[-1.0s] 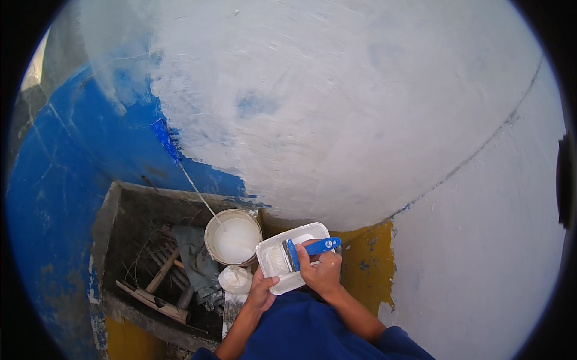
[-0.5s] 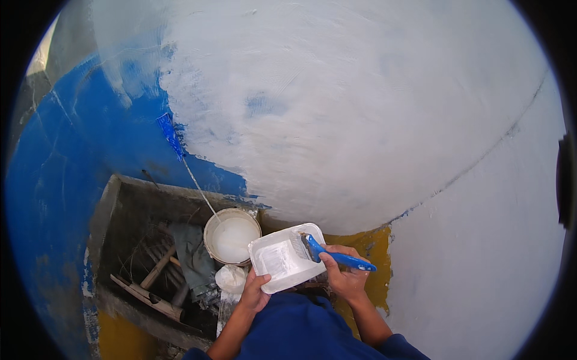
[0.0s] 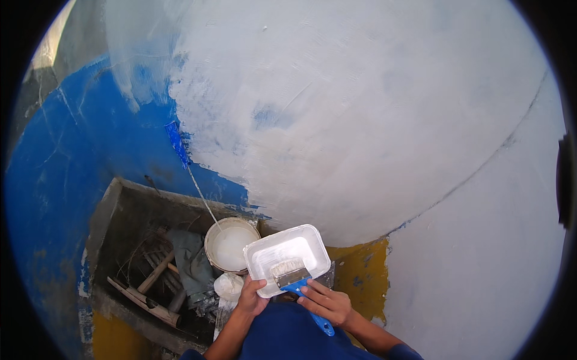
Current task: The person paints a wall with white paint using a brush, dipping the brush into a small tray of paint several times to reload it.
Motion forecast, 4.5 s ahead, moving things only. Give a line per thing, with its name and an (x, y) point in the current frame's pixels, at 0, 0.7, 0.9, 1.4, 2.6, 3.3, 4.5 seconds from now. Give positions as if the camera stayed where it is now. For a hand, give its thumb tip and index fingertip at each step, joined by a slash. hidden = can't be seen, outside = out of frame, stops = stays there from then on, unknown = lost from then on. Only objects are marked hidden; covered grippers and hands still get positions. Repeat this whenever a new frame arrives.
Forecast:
white plastic paint tray: (287, 260) (275, 246) (268, 245) (251, 246) (280, 265) (292, 267) (322, 267)
paintbrush with blue handle: (301, 290) (321, 230) (308, 228) (287, 228) (298, 265) (255, 279) (288, 262)
paint roller with blue handle and long metal rod: (192, 176) (192, 176) (192, 176) (192, 176) (192, 176) (192, 176) (167, 222)
left hand: (264, 280)/(271, 259) (255, 265)/(261, 248) (251, 263)/(255, 244) (237, 262)/(242, 248) (257, 279)/(265, 262) (252, 281)/(270, 271) (182, 221)/(183, 217)
right hand: (309, 301)/(303, 297) (329, 237)/(334, 228) (318, 230)/(321, 222) (295, 226)/(298, 220) (304, 258)/(312, 252) (321, 259)/(337, 245) (362, 266)/(342, 263)

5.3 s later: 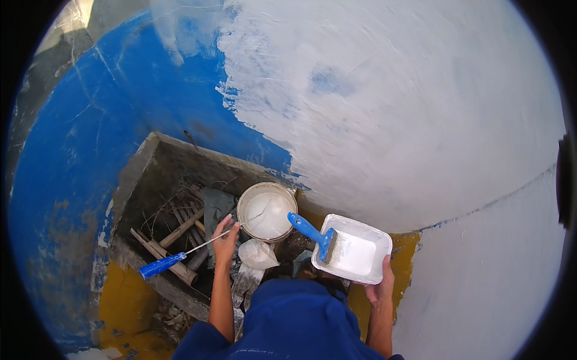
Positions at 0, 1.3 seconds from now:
white plastic paint tray: (352, 249) (315, 250)
paintbrush with blue handle: (319, 238) (276, 265)
left hand: (238, 225)/(229, 217) (296, 281)/(286, 246)
right hand: (391, 256)/(373, 248) (282, 281)/(292, 242)

